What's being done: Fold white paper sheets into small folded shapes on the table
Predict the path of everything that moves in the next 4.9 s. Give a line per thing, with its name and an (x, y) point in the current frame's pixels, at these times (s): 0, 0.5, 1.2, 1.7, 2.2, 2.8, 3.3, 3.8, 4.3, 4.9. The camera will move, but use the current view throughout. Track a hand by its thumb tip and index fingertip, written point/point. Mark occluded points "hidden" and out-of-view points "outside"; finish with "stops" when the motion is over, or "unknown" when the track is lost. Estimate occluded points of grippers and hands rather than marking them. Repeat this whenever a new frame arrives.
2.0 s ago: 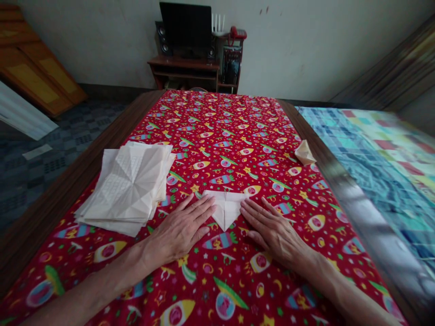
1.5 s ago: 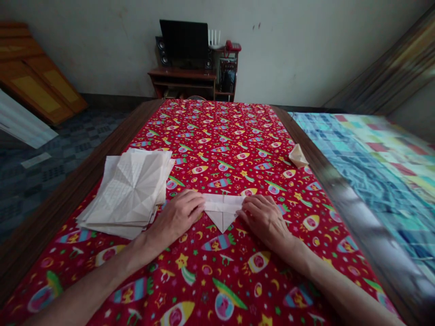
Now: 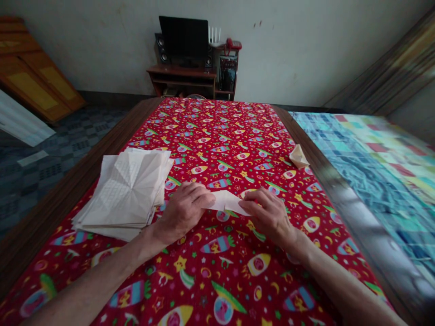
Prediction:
left hand: (207, 201)/(213, 204) (209, 214)/(217, 212) (216, 206)/(215, 211) (216, 208)/(212, 212) (217, 206)/(211, 209) (219, 206)/(212, 206) (218, 208)/(213, 205) (218, 209)/(214, 211) (218, 213)/(213, 215) (220, 213)/(214, 215)
right hand: (247, 207)/(239, 207) (246, 224)/(237, 220) (241, 213)/(238, 218) (238, 214)/(238, 219) (238, 214)/(240, 217) (238, 212)/(245, 218) (238, 212)/(244, 217) (238, 214)/(243, 219) stops

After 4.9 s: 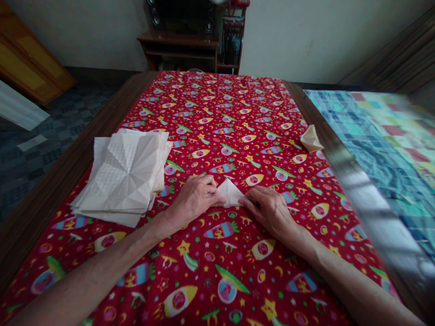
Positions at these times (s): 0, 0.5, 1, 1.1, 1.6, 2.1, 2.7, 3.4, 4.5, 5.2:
left hand: (224, 199)/(217, 200) (222, 200)/(218, 204) (225, 200)/(216, 203) (226, 201)/(217, 203) (226, 200)/(219, 198) (227, 200)/(235, 190) (224, 214)/(234, 203) (219, 216)/(234, 206) (219, 217)/(233, 209) (209, 193)/(205, 200)
right hand: (242, 200)/(249, 207) (242, 200)/(249, 206) (241, 203)/(247, 207) (240, 202)/(247, 207) (239, 202)/(244, 205) (239, 201)/(245, 205) (238, 201)/(243, 204) (239, 199)/(244, 203) (245, 224)/(230, 211) (236, 209)/(224, 207)

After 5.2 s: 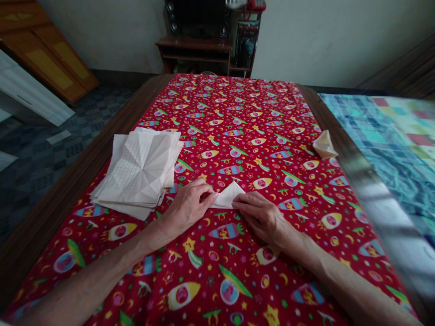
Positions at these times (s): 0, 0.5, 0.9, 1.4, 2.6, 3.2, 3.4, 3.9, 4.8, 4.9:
left hand: (216, 194)/(212, 200) (220, 200)/(214, 208) (220, 202)/(211, 212) (222, 207)/(217, 212) (228, 217)/(219, 217) (223, 213)/(215, 212) (224, 212)/(221, 200) (225, 220)/(235, 212) (218, 217)/(239, 207) (218, 217)/(239, 208)
right hand: (243, 211)/(230, 208) (244, 211)/(230, 209) (245, 212)/(231, 212) (245, 213)/(232, 210) (235, 213)/(228, 208) (236, 211)/(229, 207) (235, 212)/(230, 206) (254, 201)/(248, 195) (248, 202)/(246, 202) (248, 202)/(246, 201)

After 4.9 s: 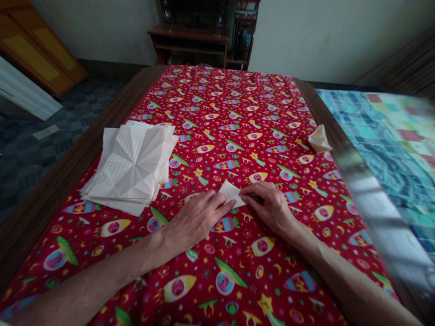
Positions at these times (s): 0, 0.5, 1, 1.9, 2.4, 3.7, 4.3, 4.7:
folded white paper: (230, 195) (231, 193) (232, 194) (226, 196) (227, 193) (227, 179) (236, 189) (238, 191)
left hand: (214, 211)/(235, 202) (212, 212)/(233, 204) (206, 213)/(238, 205) (215, 215)/(223, 204) (211, 209)/(220, 202) unknown
right hand: (243, 196)/(242, 195) (243, 232)/(237, 205) (251, 224)/(241, 206) (246, 216)/(233, 205) (241, 210)/(230, 203) (238, 186)/(233, 179) (247, 186)/(240, 179) (251, 192)/(242, 180)

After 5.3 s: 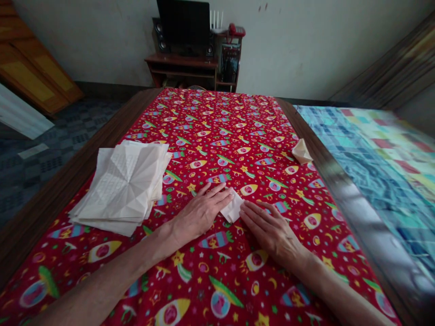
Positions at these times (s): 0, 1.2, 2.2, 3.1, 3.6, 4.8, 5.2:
left hand: (215, 208)/(235, 198) (201, 218)/(226, 206) (218, 216)/(225, 210) (221, 200)/(220, 203) (222, 199)/(216, 202) (219, 196)/(216, 197) (215, 196)/(214, 196)
right hand: (253, 227)/(240, 216) (241, 231)/(232, 210) (242, 221)/(231, 204) (242, 205)/(242, 209) (240, 200)/(243, 205) (238, 221)/(224, 213) (248, 219)/(230, 212)

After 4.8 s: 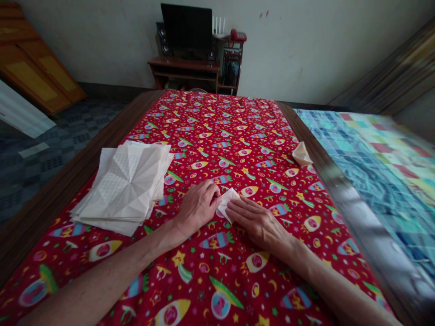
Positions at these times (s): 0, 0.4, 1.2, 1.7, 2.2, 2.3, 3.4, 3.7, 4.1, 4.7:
left hand: (220, 197)/(217, 198) (216, 197)/(215, 197) (226, 189)/(226, 200) (225, 193)/(221, 180) (219, 199)/(223, 182) (218, 198)/(223, 186) (214, 197)/(212, 203) (215, 198)/(212, 200) (217, 213)/(228, 215) (211, 212)/(223, 207)
right hand: (238, 222)/(225, 214) (248, 220)/(230, 213) (228, 198)/(232, 202) (240, 185)/(240, 197) (235, 196)/(240, 206) (236, 199)/(244, 208) (237, 199)/(244, 207) (236, 202)/(241, 203) (241, 211)/(233, 211) (242, 220)/(230, 211)

